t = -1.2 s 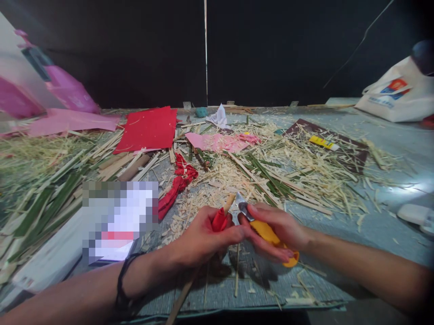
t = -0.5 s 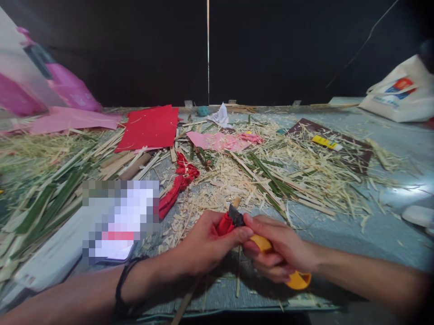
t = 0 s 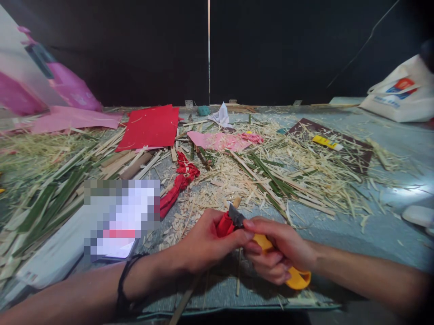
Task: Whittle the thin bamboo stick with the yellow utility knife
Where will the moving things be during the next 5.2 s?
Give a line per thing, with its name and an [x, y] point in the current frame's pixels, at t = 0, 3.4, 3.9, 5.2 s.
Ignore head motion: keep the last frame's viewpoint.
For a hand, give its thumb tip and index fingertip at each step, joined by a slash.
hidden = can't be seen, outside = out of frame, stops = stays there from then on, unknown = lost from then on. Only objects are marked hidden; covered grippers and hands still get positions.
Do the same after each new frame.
yellow utility knife: [264, 244] [275, 217] [269, 242] [261, 248]
left hand: [259, 235]/[234, 246] [244, 217]/[231, 244] [258, 231]/[241, 249] [253, 225]/[235, 248]
right hand: [244, 222]/[259, 250] [247, 189]/[255, 224] [240, 214]/[261, 251] [238, 210]/[253, 251]

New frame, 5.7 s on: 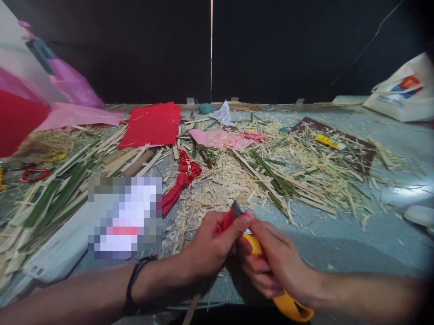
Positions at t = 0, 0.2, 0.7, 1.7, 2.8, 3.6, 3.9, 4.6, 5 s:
yellow utility knife: [259, 252] [257, 254] [265, 231] [269, 240] [263, 226] [263, 228] [263, 228] [271, 219] [271, 217]
left hand: [253, 217]/[244, 247] [249, 210]/[245, 240] [253, 216]/[233, 243] [258, 231]/[229, 254] [251, 217]/[234, 251] [253, 220]/[235, 253] [253, 222]/[233, 253] [259, 247]/[231, 260] [254, 226]/[229, 248]
right hand: [245, 211]/[246, 250] [244, 209]/[243, 247] [251, 204]/[260, 238] [245, 214]/[267, 247] [248, 196]/[257, 226] [248, 199]/[255, 231] [249, 199]/[255, 231] [248, 208]/[250, 205] [255, 191]/[251, 203]

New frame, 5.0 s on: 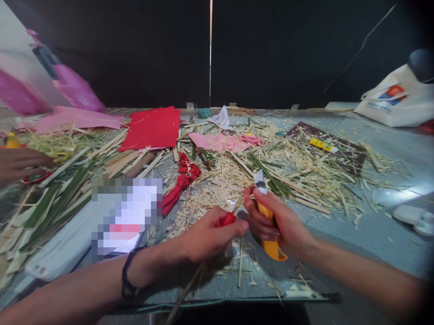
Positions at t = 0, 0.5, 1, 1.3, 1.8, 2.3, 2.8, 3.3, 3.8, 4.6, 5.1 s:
yellow utility knife: [267, 215] [269, 229] [268, 234] [267, 233] [267, 230] [263, 229] [264, 236] [259, 233] [262, 222] [271, 207] [266, 223]
thin bamboo stick: [206, 259] [203, 259] [203, 260] [204, 261] [206, 258] [205, 260] [204, 260] [204, 258] [206, 256] [208, 254] [208, 250]
left hand: [251, 223]/[228, 245] [258, 233]/[229, 239] [260, 234]/[233, 245] [257, 230]/[229, 240] [249, 210]/[223, 234] [261, 230]/[233, 241] [261, 237]/[237, 247] [254, 226]/[241, 243] [254, 216]/[225, 236] [257, 230]/[228, 246] [258, 230]/[229, 243]
right hand: [252, 190]/[249, 202] [247, 213]/[263, 235] [244, 215]/[261, 241] [242, 214]/[261, 239] [246, 197]/[259, 224] [243, 206]/[261, 234] [243, 214]/[264, 245] [238, 204]/[253, 237] [247, 192]/[258, 220] [248, 194]/[252, 200] [246, 199]/[259, 231]

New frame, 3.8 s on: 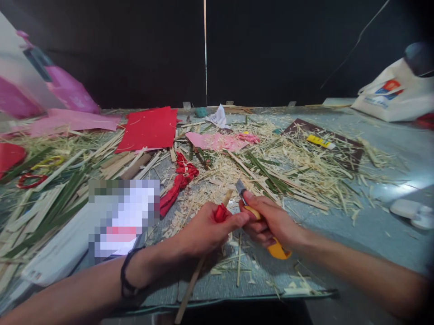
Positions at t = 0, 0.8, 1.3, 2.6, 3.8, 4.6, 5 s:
yellow utility knife: [260, 220] [268, 206] [264, 222] [262, 228] [289, 171] [267, 204] [265, 210]
thin bamboo stick: [203, 256] [206, 254] [206, 250] [207, 248] [209, 248] [205, 259] [205, 257]
left hand: [251, 215]/[223, 235] [255, 228]/[226, 246] [255, 229]/[227, 242] [253, 220]/[226, 244] [250, 218]/[222, 242] [259, 239]/[224, 249] [255, 229]/[225, 249]
right hand: [244, 191]/[256, 218] [245, 193]/[250, 198] [244, 198]/[257, 230] [238, 204]/[255, 232] [277, 149]/[282, 174] [244, 196]/[252, 204] [246, 193]/[249, 209]

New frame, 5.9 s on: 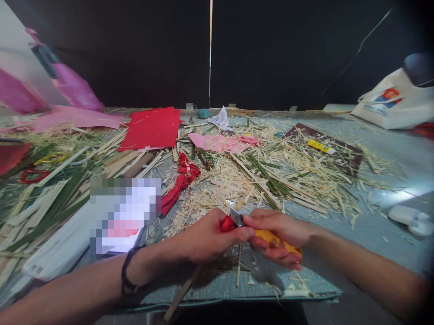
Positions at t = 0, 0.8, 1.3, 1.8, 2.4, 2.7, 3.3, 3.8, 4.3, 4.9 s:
yellow utility knife: [266, 236] [262, 233] [260, 233] [260, 234] [255, 237] [252, 235] [260, 234] [262, 240] [259, 237] [264, 239]
thin bamboo stick: [204, 259] [205, 261] [204, 261] [204, 260] [205, 260] [213, 263] [207, 260] stops
left hand: [256, 233]/[232, 247] [261, 238]/[232, 246] [254, 226]/[231, 243] [252, 228]/[231, 242] [247, 225]/[230, 238] [247, 219]/[233, 244] [254, 228]/[234, 248] [258, 237]/[240, 249] [252, 229]/[231, 247] [256, 242]/[230, 250]
right hand: [241, 215]/[261, 245] [241, 210]/[260, 241] [239, 208]/[255, 240] [238, 207]/[255, 239] [234, 210]/[248, 236] [235, 204]/[247, 235] [242, 208]/[257, 245] [237, 218]/[260, 254] [238, 208]/[255, 243] [240, 219]/[262, 246]

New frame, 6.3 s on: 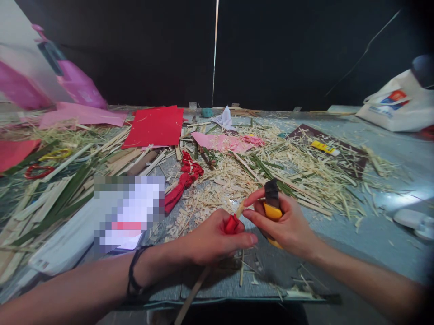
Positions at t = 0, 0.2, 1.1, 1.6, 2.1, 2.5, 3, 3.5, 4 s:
left hand: [260, 240]/[233, 254] [261, 241]/[233, 255] [266, 241]/[234, 254] [259, 241]/[232, 253] [263, 241]/[232, 255] [260, 242]/[234, 254] [258, 246]/[235, 252] [259, 247]/[232, 254] [262, 252]/[230, 254]
right hand: [242, 212]/[246, 207] [243, 212]/[248, 210] [244, 212]/[248, 212] [241, 217]/[246, 214] [251, 207]/[255, 210] [240, 213]/[245, 201] [242, 214]/[245, 210] [245, 215]/[245, 206] [248, 211]/[254, 217]

